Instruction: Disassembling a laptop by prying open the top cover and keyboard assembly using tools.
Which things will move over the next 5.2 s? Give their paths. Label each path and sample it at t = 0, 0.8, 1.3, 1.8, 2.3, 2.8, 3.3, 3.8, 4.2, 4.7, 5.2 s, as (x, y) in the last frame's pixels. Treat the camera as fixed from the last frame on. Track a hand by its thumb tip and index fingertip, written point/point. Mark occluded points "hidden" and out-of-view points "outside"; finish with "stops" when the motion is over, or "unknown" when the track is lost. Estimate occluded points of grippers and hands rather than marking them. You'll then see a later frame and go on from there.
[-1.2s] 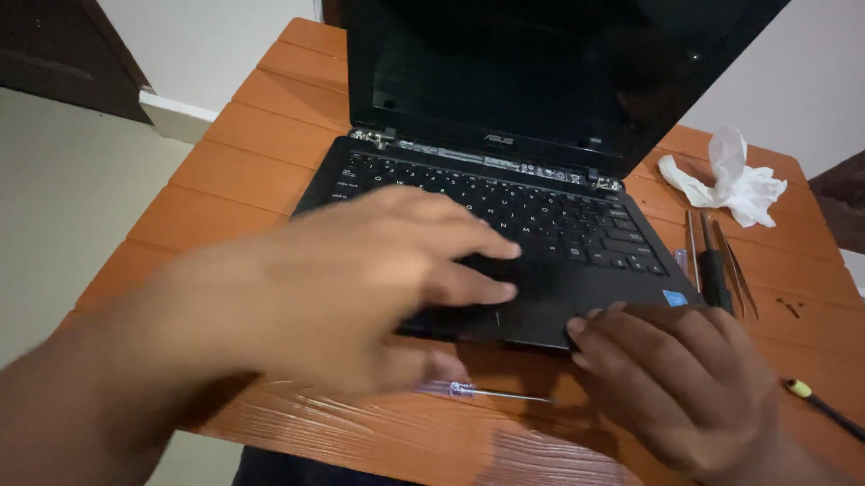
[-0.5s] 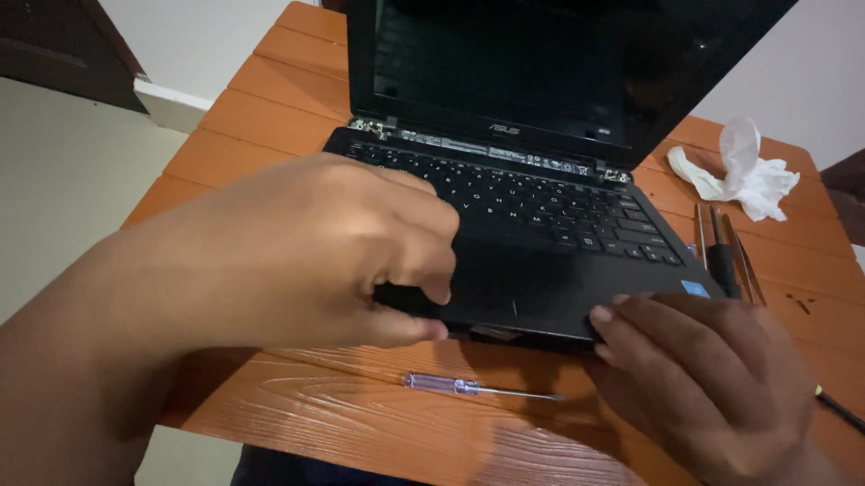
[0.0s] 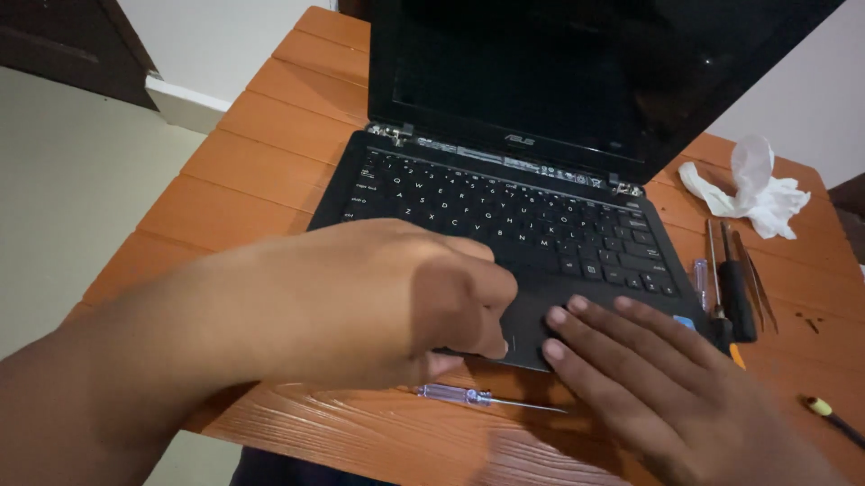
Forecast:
black laptop keyboard top cover: (507, 250) (515, 248) (520, 245) (522, 243) (519, 245) (511, 195) (544, 63) (554, 54) (575, 56) (567, 65) (559, 70)
left hand: (475, 367)/(477, 365) (470, 369)/(420, 329) (470, 353)/(414, 315) (459, 359)/(445, 284) (459, 370)/(457, 281) (260, 18)/(398, 76) (370, 73)/(387, 54) (388, 83)/(390, 50) (380, 52)/(398, 59) (377, 59)/(398, 51) (374, 87)/(396, 57)
right hand: (580, 468)/(549, 342) (590, 394)/(605, 353) (601, 378)/(619, 343) (589, 390)/(607, 343) (578, 385)/(600, 351) (682, 245)/(686, 221) (730, 21)/outside (596, 265)/(604, 215) (479, 425)/(465, 385) (489, 413)/(479, 368) (495, 428)/(486, 383)

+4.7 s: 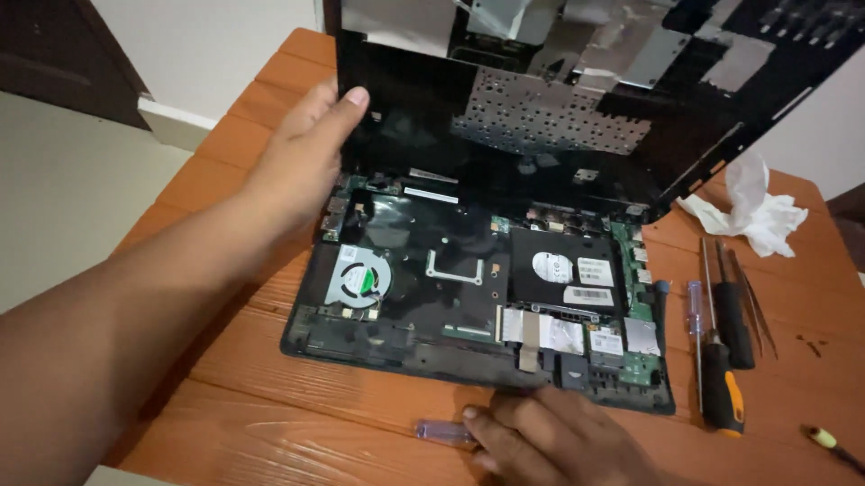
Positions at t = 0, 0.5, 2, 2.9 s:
black laptop keyboard top cover: (554, 94) (546, 99) (544, 102) (539, 118)
small screwdriver with clear purple handle: (466, 435) (470, 450) (562, 368) (633, 293)
left hand: (359, 92)/(382, 82) (358, 118)/(380, 87) (362, 123)/(383, 84) (361, 128)/(381, 89)
right hand: (481, 459)/(469, 411) (487, 479)/(476, 427) (582, 397)/(582, 392) (608, 325)/(598, 263)

